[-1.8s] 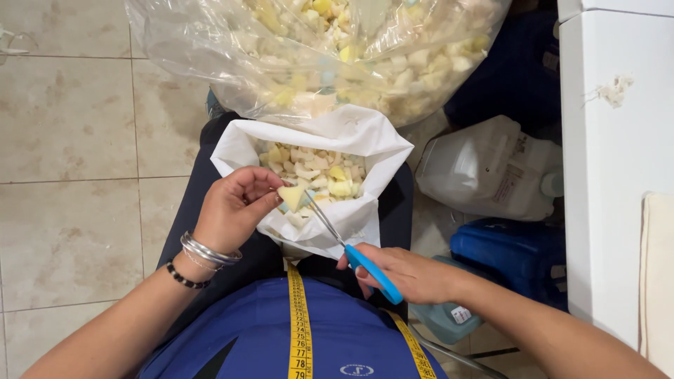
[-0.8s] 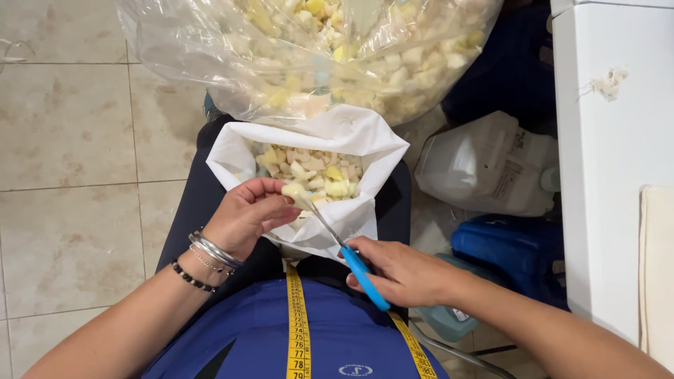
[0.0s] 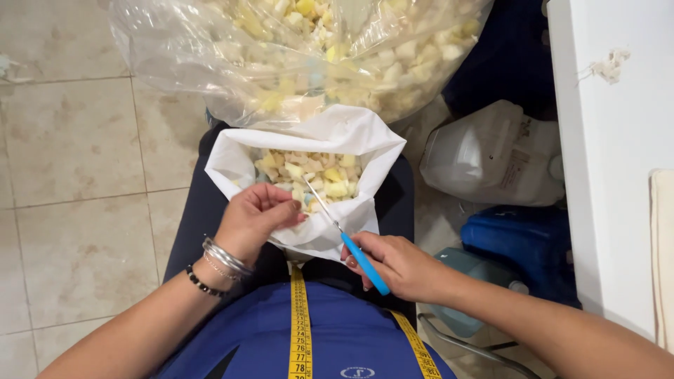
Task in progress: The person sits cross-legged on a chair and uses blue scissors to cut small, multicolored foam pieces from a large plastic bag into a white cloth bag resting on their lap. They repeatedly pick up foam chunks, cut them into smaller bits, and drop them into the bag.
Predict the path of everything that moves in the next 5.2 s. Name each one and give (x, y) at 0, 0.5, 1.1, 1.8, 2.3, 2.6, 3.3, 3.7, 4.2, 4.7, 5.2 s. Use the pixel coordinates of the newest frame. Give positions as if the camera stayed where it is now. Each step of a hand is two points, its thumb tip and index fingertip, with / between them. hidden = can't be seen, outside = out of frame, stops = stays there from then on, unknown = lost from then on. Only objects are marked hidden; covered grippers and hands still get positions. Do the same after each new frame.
blue-handled scissors: (348, 241) (406, 158) (384, 147) (441, 225) (463, 249) (361, 165) (338, 157) (356, 167) (370, 163) (382, 164) (376, 159)
white cloth bag: (307, 181) (315, 188) (306, 184) (307, 249) (336, 238) (322, 228) (304, 206) (302, 201) (301, 190) (310, 192) (307, 197)
left hand: (301, 205)/(293, 198) (325, 224)/(337, 193) (254, 161)/(257, 153) (190, 288)/(208, 221) (259, 244)/(310, 193) (245, 236)/(301, 195) (267, 213)/(263, 185) (255, 212)/(252, 168) (247, 213)/(252, 168) (248, 182)/(259, 161) (249, 207)/(253, 166)
right hand: (347, 262)/(346, 263) (383, 195)/(401, 152) (367, 173)/(399, 141) (429, 243)/(460, 211) (447, 263)/(479, 231) (363, 183)/(367, 155) (343, 171)/(345, 147) (352, 181)/(364, 156) (355, 169)/(384, 150) (378, 181)/(393, 159) (376, 172)/(389, 152)

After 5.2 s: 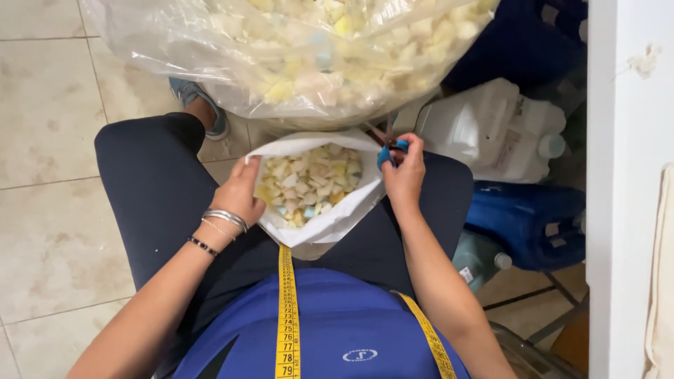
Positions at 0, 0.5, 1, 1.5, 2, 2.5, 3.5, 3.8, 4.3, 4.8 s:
blue-handled scissors: (389, 147) (367, 171) (347, 205) (425, 129) (430, 126) (340, 239) (315, 237) (324, 244) (320, 245) (316, 245)
white cloth bag: (314, 185) (304, 179) stops
white foam chunk: hidden hidden hidden hidden outside (295, 191) (302, 212) (299, 201) stops
left hand: (259, 200)/(259, 155) (260, 174)/(254, 159) (251, 177)/(251, 141) outside outside (300, 190)/(302, 187) (310, 218)/(311, 215) (304, 206)/(303, 203) (306, 212)/(307, 210) (300, 209)/(292, 196)
right hand: (388, 160)/(404, 140) (363, 186)/(372, 161) (355, 219)/(348, 191) (419, 138)/(405, 124) (433, 144)/(407, 123) (338, 261)/(334, 234) (311, 254)/(312, 255) (321, 256)/(322, 251) (318, 260)/(320, 256) (313, 264)/(319, 256)

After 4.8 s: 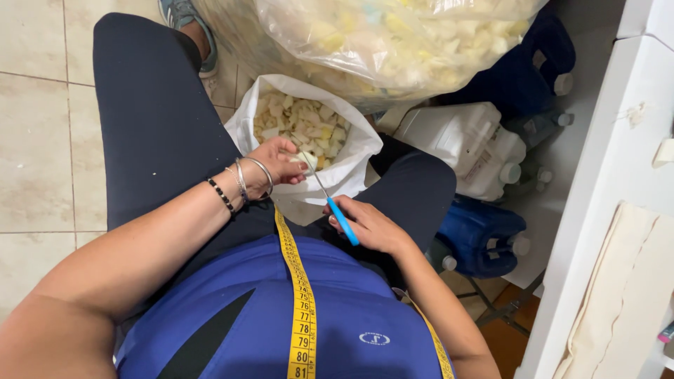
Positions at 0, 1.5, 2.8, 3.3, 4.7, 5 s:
blue-handled scissors: (331, 202) (324, 198) (392, 149) (396, 150) (396, 158) (386, 166)
left hand: (305, 166)/(296, 152) (304, 157)/(296, 149) outside outside (278, 136)/(289, 121) (278, 128)/(282, 118)
right hand: (328, 219)/(328, 214) (325, 212)/(317, 214) (387, 164)/(380, 144) (389, 165)/(382, 147) (382, 172)/(380, 153) (375, 183)/(373, 164)

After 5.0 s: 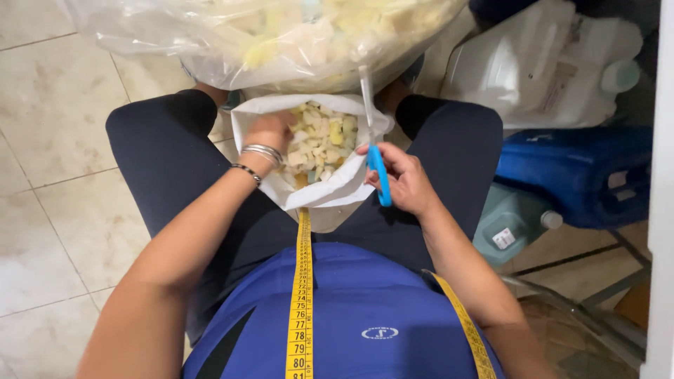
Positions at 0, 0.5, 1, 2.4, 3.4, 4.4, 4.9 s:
blue-handled scissors: (374, 149) (355, 169) (334, 180) (347, 164) (353, 135) (373, 168) (338, 137)
handful of pale foam pieces: hidden hidden hidden hidden hidden (282, 119) (290, 136)
left hand: (291, 136)/(292, 126) (302, 166)/(300, 142) (303, 151)/(290, 132) (331, 123)/(325, 124) outside (318, 143)/(307, 102) (314, 142)/(298, 122)
right hand: (364, 173)/(362, 150) (353, 186)/(351, 187) (335, 197)/(338, 197) (345, 182)/(343, 182) (358, 155)/(348, 152) (373, 180)/(360, 182) (325, 157)/(336, 134)

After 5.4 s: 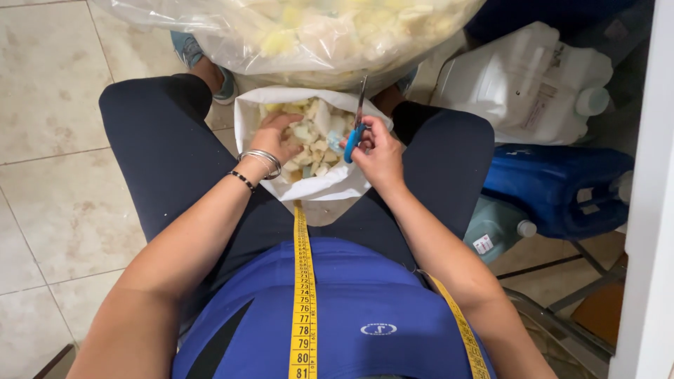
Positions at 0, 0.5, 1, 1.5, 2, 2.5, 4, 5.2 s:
blue-handled scissors: (357, 128) (400, 124) (411, 119) (407, 114) (346, 138) (332, 142) (319, 176) (324, 174)
light blue foam piece: (335, 140) (366, 130) (370, 127) (367, 122) (320, 154) (320, 150) (292, 135) (285, 135)
small white foam piece: hidden hidden hidden hidden (314, 139) (310, 151) (299, 149) (297, 148)
left hand: (301, 148)/(300, 116) (332, 125)/(319, 100) (341, 140)/(341, 107) (337, 125)/(341, 113) (311, 139)/(309, 131) (317, 164)/(310, 143) (294, 145)/(289, 135) (290, 143)/(280, 124)
right hand: (344, 143)/(359, 122) (370, 135)/(392, 120) (374, 132)/(396, 117) (372, 126)/(394, 110) (328, 158)/(339, 134) (324, 156)/(328, 133) (317, 189)/(317, 192) (321, 181)/(318, 194)

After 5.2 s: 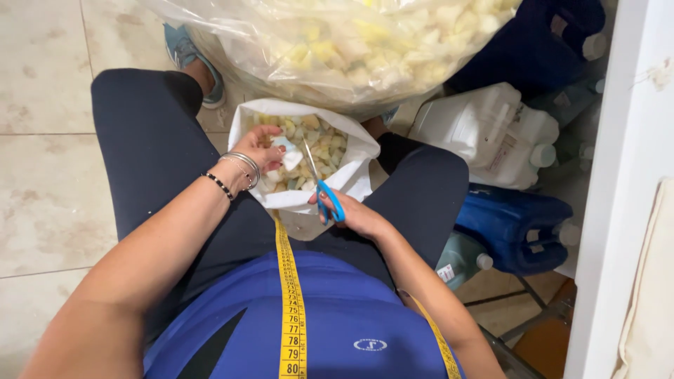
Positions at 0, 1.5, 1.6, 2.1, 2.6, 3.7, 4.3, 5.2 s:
blue-handled scissors: (321, 185) (308, 189) (308, 186) (311, 184) (315, 184) (388, 152) (404, 143) (325, 205)
light blue foam piece: (281, 144) (292, 144) (297, 151) (300, 152) (310, 170) hidden hidden hidden
left hand: (285, 152)/(277, 133) (289, 151)/(282, 143) (292, 157)/(287, 149) (295, 159)/(291, 153) (298, 168)/(295, 163) (288, 173)/(295, 168) outside (294, 166)/(288, 155)
right hand: (320, 192)/(313, 205) (305, 198)/(305, 209) (305, 197)/(305, 205) (307, 200)/(306, 208) (310, 193)/(308, 207) (364, 167)/(379, 145) (379, 157)/(390, 138) (321, 227)/(318, 213)

